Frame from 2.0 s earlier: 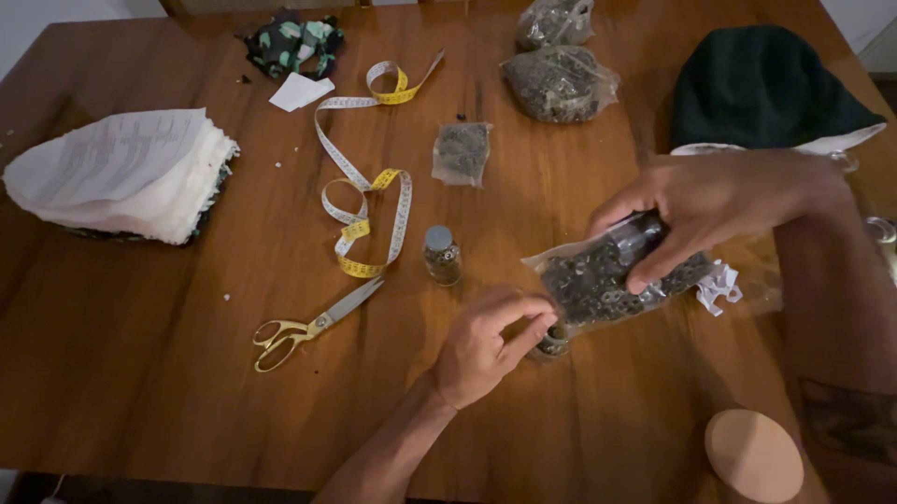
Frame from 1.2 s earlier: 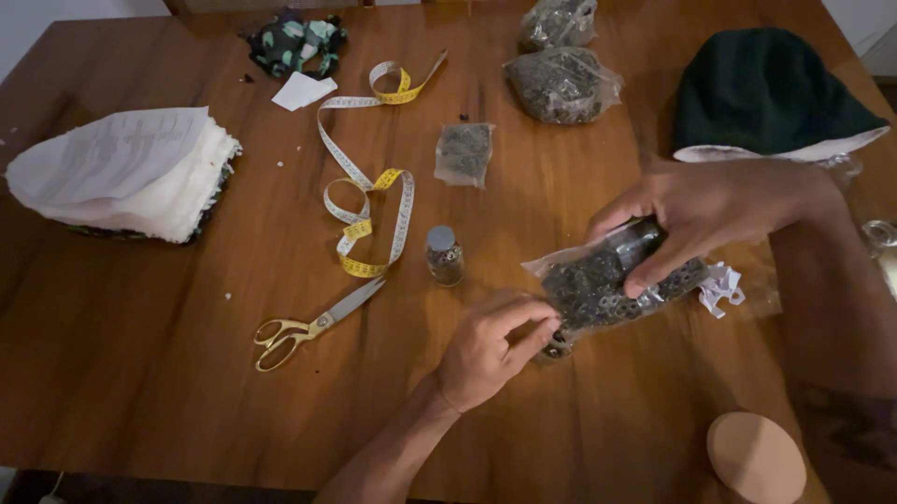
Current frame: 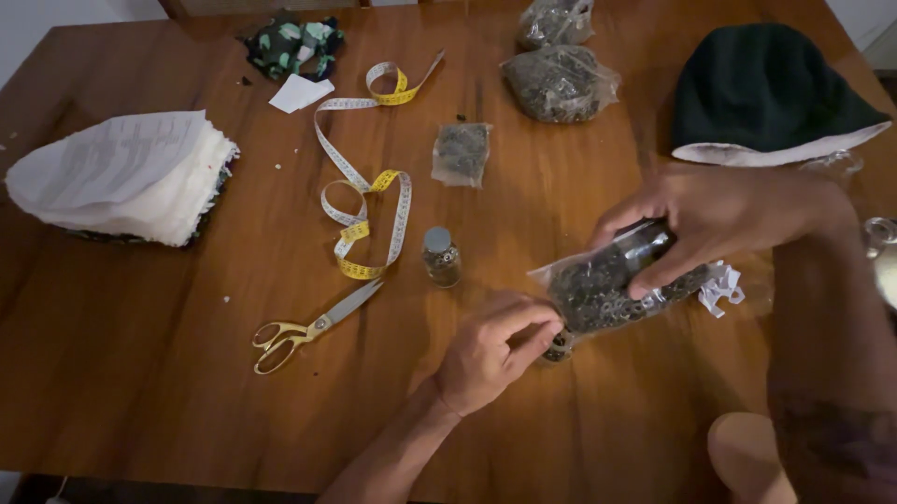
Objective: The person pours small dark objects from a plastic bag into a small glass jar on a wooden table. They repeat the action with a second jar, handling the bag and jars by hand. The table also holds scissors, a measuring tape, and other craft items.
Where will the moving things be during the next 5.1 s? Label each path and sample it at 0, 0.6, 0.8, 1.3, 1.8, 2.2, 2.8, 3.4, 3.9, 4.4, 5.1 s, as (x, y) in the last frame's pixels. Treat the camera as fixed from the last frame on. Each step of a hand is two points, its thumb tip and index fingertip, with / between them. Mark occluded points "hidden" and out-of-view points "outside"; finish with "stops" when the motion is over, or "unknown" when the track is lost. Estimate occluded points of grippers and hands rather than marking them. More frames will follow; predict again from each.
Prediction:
clear plastic bag of dark metal eyelets: (619, 283) (626, 281) (627, 285) (624, 283) (627, 282) (629, 284) (631, 282) (627, 288) (629, 285) (632, 288) (638, 291)
right hand: (635, 298)/(591, 274) (645, 303)/(602, 275) (646, 300)/(604, 265) (639, 294)/(606, 270) (649, 292)/(611, 264) (645, 292)/(613, 266) (646, 298)/(610, 264) (649, 298)/(613, 265) (647, 299)/(607, 264) (649, 303)/(614, 269) (648, 294)/(615, 283)

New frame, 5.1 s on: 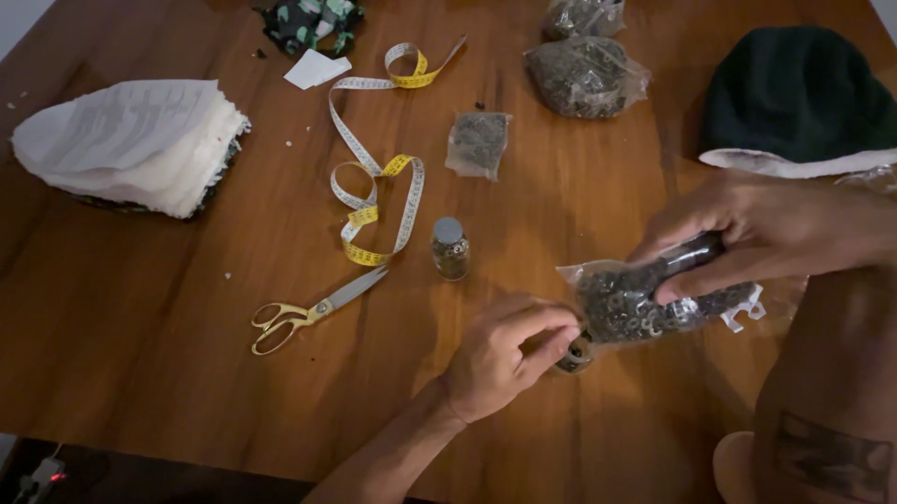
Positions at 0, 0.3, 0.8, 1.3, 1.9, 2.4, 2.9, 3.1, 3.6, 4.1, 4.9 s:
clear plastic bag of dark metal eyelets: (656, 294) (646, 291) (644, 290) (640, 292) (645, 289) (654, 292) (668, 269) (676, 307) (644, 384) (622, 388) (600, 365)
small open glass jar: (573, 356) (573, 356) (573, 356) (573, 356) (573, 356) (571, 352) (555, 307) stops
left hand: (572, 332)/(570, 320) (598, 367)/(569, 308) (602, 344)/(580, 305) (589, 331)/(581, 322) (572, 334)/(575, 319) (582, 365)/(578, 316) (566, 341)/(543, 289) (539, 372)/(522, 330) (592, 417)/(586, 366) (586, 410)/(584, 365) (593, 412)/(586, 344)
right hand: (667, 297)/(632, 284) (659, 295)/(628, 277) (664, 299)/(630, 279) (658, 307)/(626, 283) (667, 296)/(628, 271) (668, 296)/(627, 273) (691, 273)/(656, 245) (692, 312)/(654, 278) (653, 433)/(627, 333) (632, 422)/(615, 358) (605, 396)/(619, 341)

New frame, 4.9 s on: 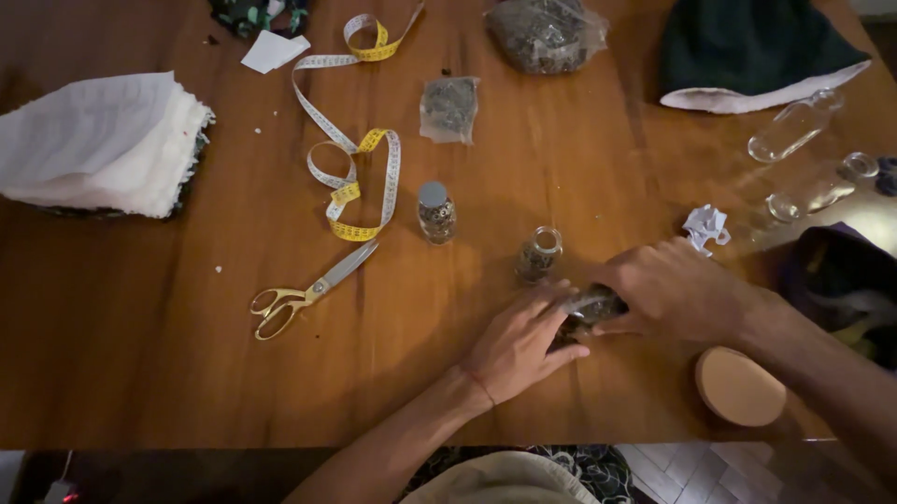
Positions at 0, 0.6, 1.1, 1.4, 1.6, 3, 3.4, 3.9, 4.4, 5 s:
clear plastic bag of dark metal eyelets: (589, 311) (594, 309) (590, 317) (598, 318) (599, 318) (633, 288) (648, 287) stops
left hand: (586, 357)/(573, 294) (584, 355)/(573, 302) (585, 351)/(573, 306) (582, 348)/(574, 309) (581, 347)/(574, 312) (554, 344)/(563, 328) (537, 340)/(550, 332) (540, 246)/(540, 248) (552, 253)/(552, 257) (491, 254)/(500, 250)
right hand: (595, 339)/(604, 287) (600, 338)/(600, 306) (597, 340)/(577, 306) (600, 348)/(578, 307) (596, 339)/(590, 306) (601, 332)/(601, 282) (571, 377)/(566, 336) (570, 372)/(554, 349) (564, 351)/(558, 342) (555, 257)/(549, 244)

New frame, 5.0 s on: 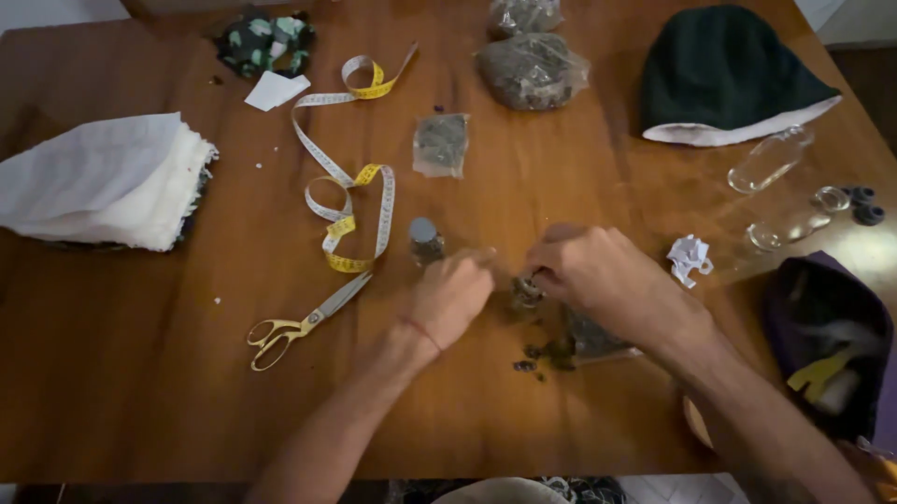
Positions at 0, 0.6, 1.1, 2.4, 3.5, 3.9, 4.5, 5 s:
left hand: (481, 277)/(490, 273) (481, 276)/(487, 269) (522, 306)/(538, 290) (517, 334)/(527, 325) (492, 387)/(509, 375) (511, 370)/(514, 366) (521, 367)/(520, 361) (510, 393)/(510, 383)
right hand: (540, 281)/(534, 268) (551, 288)/(544, 270) (561, 369)/(541, 343) (577, 318)/(567, 299) (564, 293)/(553, 274) (566, 299)/(541, 286) (587, 369)/(552, 337) (572, 390)/(554, 352)

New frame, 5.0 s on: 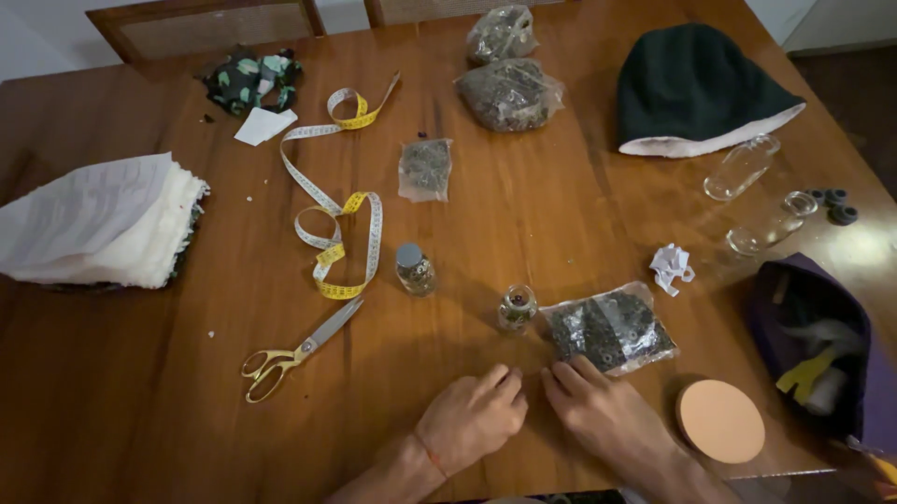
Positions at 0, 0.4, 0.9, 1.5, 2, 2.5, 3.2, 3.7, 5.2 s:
clear plastic bag of dark metal eyelets: (608, 329) (608, 329) (608, 329) (608, 329) (608, 329) (608, 329) (599, 349) (608, 325) (512, 286)
left hand: (509, 416)/(508, 405) (504, 399)/(504, 395) (513, 311)/(516, 303) (553, 409)/(571, 399) outside/(551, 496) (524, 311)/(527, 301) (520, 321)/(522, 285) (521, 342)/(506, 275) (572, 296)/(566, 266)
right hand: (570, 409)/(550, 372) (559, 372)/(550, 356) (546, 311)/(539, 296) (549, 372)/(542, 348) (555, 368)/(545, 350) (555, 308)/(553, 286) (639, 393)/(580, 293) (638, 358)/(610, 293) (595, 297)/(558, 250)

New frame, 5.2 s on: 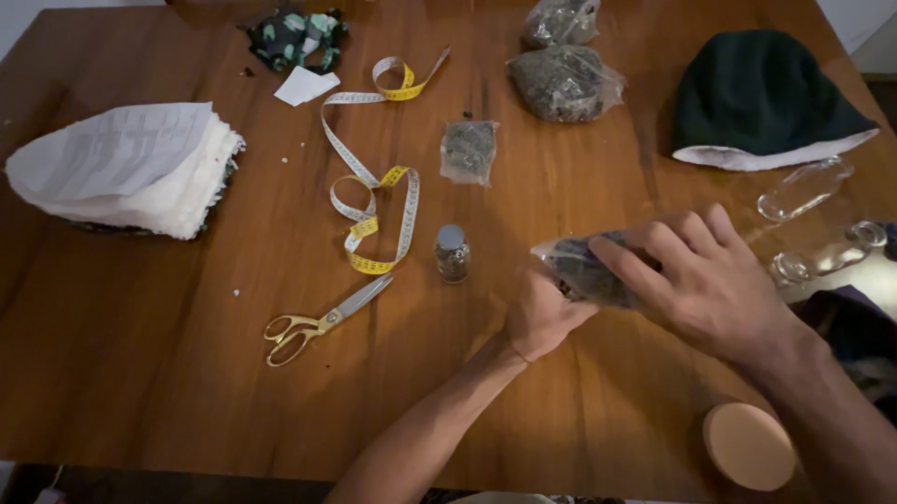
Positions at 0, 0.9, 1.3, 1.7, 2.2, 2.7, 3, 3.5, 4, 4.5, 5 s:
clear plastic bag of dark metal eyelets: (591, 269) (600, 269) (604, 255) (601, 256) (600, 259) (601, 260) (601, 257) (597, 261) (605, 253) (598, 253) (596, 256)
small open glass jar: (566, 293) (573, 298) (577, 290) (578, 286) (581, 291) (581, 292) (582, 291) (585, 290) (589, 288) hidden hidden
left hand: (609, 290)/(607, 259) (609, 295)/(595, 282) (613, 296)/(597, 285) (614, 298)/(599, 278) (618, 297)/(604, 270) (617, 297)/(607, 267) (617, 297)/(608, 263) (619, 300)/(609, 261) (616, 294)/(599, 280) (621, 291)/(610, 261) (618, 293)/(608, 264)
right hand: (635, 293)/(605, 241) (592, 316)/(576, 251) (597, 288)/(594, 237) (598, 289)/(604, 241) (597, 288)/(606, 246) (592, 284)/(605, 255) (598, 283)/(606, 254) (596, 293)/(610, 255) (600, 285)/(606, 247) (600, 286)/(604, 245) (592, 286)/(607, 244)

